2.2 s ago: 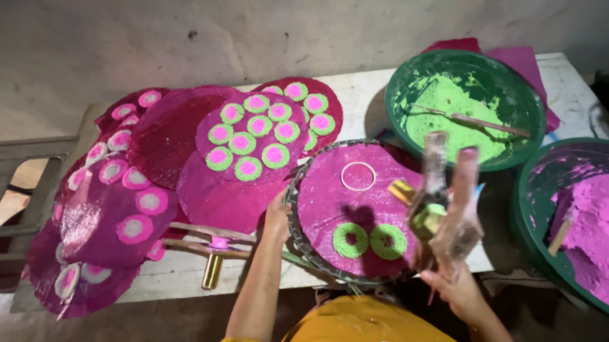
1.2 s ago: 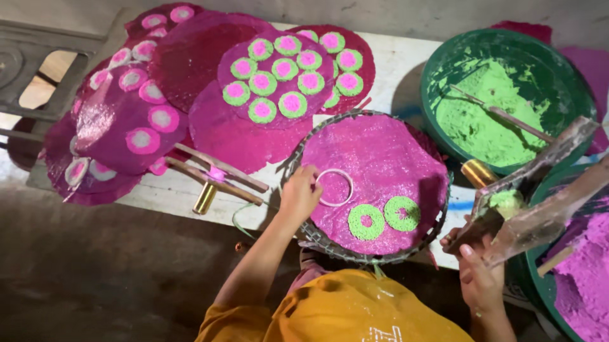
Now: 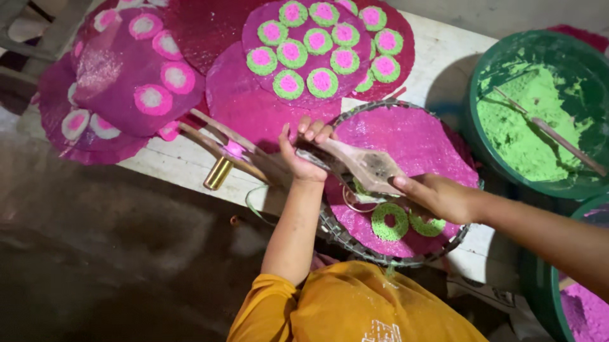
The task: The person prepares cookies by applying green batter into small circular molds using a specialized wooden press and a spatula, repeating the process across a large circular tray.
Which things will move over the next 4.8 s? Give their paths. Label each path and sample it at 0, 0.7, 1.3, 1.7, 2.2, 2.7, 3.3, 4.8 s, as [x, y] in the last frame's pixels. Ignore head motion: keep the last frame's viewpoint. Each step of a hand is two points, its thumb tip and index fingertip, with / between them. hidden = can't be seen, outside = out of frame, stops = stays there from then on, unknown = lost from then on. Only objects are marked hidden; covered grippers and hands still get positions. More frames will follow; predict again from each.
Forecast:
wooden press with green batter: [366, 171] [365, 165] [454, 158] [483, 176] [425, 164] [354, 135] [358, 129] [421, 240]
small white ring mold: [361, 196] [361, 196] [359, 193] [361, 177] [355, 155] [379, 128] stops
left hand: [285, 126]/[301, 135] [288, 117]/[305, 128] [364, 196]/[353, 142] [364, 204]/[356, 146] [369, 119]/[378, 107] [281, 90]/[300, 106] [292, 82]/[307, 99] [423, 271]/[437, 232]
right hand: [398, 179]/[416, 213] [392, 179]/[395, 192] [496, 176]/[477, 203] [531, 211]/[467, 201] [469, 183]/[436, 198] [381, 141]/[399, 171] [382, 136]/[394, 149] [492, 300]/[517, 269]

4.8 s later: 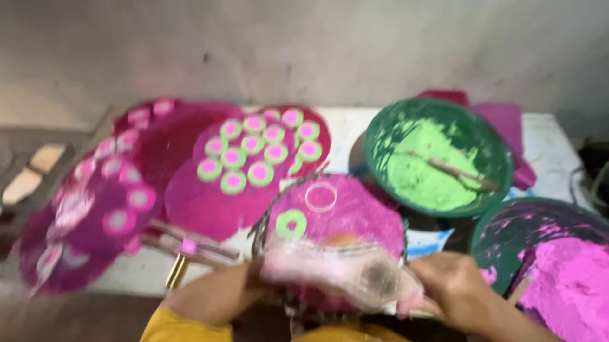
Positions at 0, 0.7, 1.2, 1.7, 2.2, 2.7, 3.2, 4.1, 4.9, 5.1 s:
wooden press with green batter: [347, 274] [358, 307] [354, 208] [355, 160] [370, 151] [365, 145] stops
wooden-handled spatula with green batter: [449, 170] [449, 170] [443, 156] [437, 143] [451, 142] [412, 164] [419, 146] [406, 168] [405, 156] [410, 156]
left hand: [362, 306]/[371, 268] [335, 291]/[352, 284] [351, 235]/[364, 228] [366, 174]/[367, 180] [383, 161]/[384, 161] [377, 154]/[379, 155] stops
right hand: [400, 308]/[415, 276] [433, 322]/[447, 319] [423, 167]/[416, 154] [449, 158]/[448, 151] [457, 148]/[455, 148] [422, 179]/[413, 166] [417, 159]/[417, 151] [413, 180]/[403, 164] [418, 168]/[406, 153] [422, 170]/[410, 153]

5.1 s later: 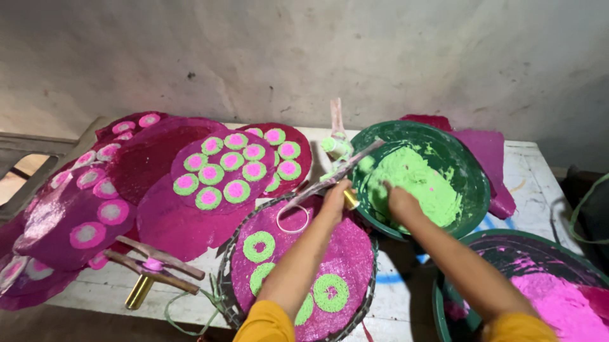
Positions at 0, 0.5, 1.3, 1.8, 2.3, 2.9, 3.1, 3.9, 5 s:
wooden press with green batter: [338, 170] [306, 199] [258, 231] [223, 249] [193, 226] [188, 225] [210, 240] [204, 253] [178, 217]
wooden-handled spatula with green batter: [383, 184] [379, 196] [347, 220] [296, 248] [250, 257] [268, 236] [268, 223] [278, 241] [246, 255]
left hand: [347, 182]/[351, 183] [318, 211]/[319, 212] [288, 236]/[266, 200] [238, 261]/[240, 244] [204, 231]/[195, 214] [202, 219]/[180, 197] [221, 236]/[207, 207] [215, 263]/[212, 244] [191, 226]/[179, 204]
right hand: [396, 199]/[385, 181] [390, 206]/[391, 206] [365, 226]/[354, 225] [291, 266]/[262, 251] [246, 272]/[234, 249] [267, 252]/[266, 239] [220, 245]/[219, 236] [242, 260]/[233, 251] [241, 261]/[235, 242]

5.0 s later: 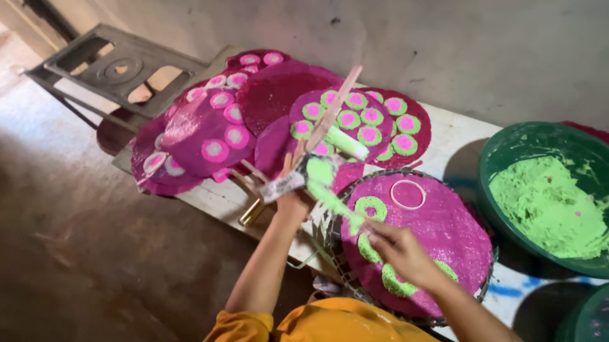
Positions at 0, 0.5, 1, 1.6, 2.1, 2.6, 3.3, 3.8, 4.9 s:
wooden press with green batter: [314, 169] [326, 159] [428, 249] [375, 285] [501, 317] [533, 325] [510, 294] [452, 270] [388, 226]
small white ring mold: [408, 194] [408, 194] [408, 194] [408, 194] [408, 194] [408, 194] [372, 221] [374, 226] [371, 246]
wooden-handled spatula with green batter: [366, 228] [427, 210] [567, 249] stops
round woven tray with pink liner: [414, 245] [414, 245] [414, 245] [414, 245] [404, 260] [403, 257] [411, 250] stops
left hand: [324, 182]/[318, 157] [333, 174]/[326, 157] [400, 279]/[426, 267] [377, 308]/[381, 297] [372, 193]/[370, 191] [335, 253]/[331, 241] [358, 257]/[360, 246] [380, 239]/[374, 214] [332, 181]/[343, 185]
right hand: [372, 233]/[364, 212] [430, 227]/[427, 210] [486, 230]/[521, 170] [392, 305]/[410, 241] outside/[481, 341] outside/[480, 339] [457, 337]/[471, 313] [461, 325]/[443, 305] [417, 229]/[431, 274]

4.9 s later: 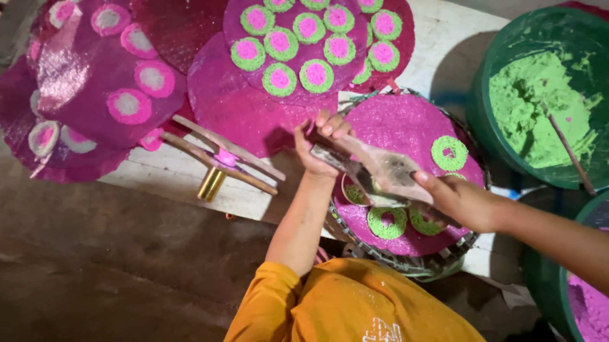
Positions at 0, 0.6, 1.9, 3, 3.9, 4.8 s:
wooden press with green batter: [381, 173] [374, 175] [535, 228] [437, 167] [536, 192] [428, 323]
small white ring mold: [359, 189] [359, 189] [411, 188] [406, 187] [406, 190] [372, 137]
left hand: [300, 124]/[317, 127] [303, 114]/[318, 126] [418, 194]/[420, 145] [377, 107]/[385, 121] [404, 211]/[416, 152] [416, 329]/[447, 305]
right hand: [417, 173]/[430, 214] [413, 180]/[417, 214] [579, 287]/[509, 258] [465, 180]/[468, 193] [580, 235]/[518, 231] outside

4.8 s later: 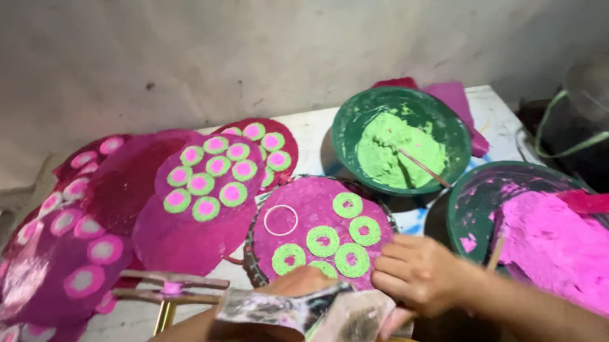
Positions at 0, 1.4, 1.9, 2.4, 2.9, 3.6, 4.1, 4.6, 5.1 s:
wooden press with green batter: [319, 314] [340, 163] [349, 140] [317, 138] [305, 199] [230, 192] [230, 186] [264, 213] [261, 214]
wooden-handled spatula with green batter: [421, 166] [406, 141] [424, 137] [405, 140] [390, 154] [298, 219] [301, 217] [328, 201] [320, 206]
left hand: [333, 334]/[353, 304] [355, 177]/[353, 177] [366, 144]/[367, 147] [335, 142]/[321, 134] [322, 208]/[301, 176] [245, 200]/[211, 170] [245, 195]/[207, 169] [271, 223]/[272, 213] [249, 204]/[262, 194]
right hand: [373, 334]/[376, 276] [416, 143]/[414, 140] [396, 128]/[398, 131] [410, 141]/[409, 138] [368, 180]/[364, 178] [294, 231]/[284, 211] [286, 226]/[280, 209] [289, 228]/[279, 218] [272, 232]/[269, 223]

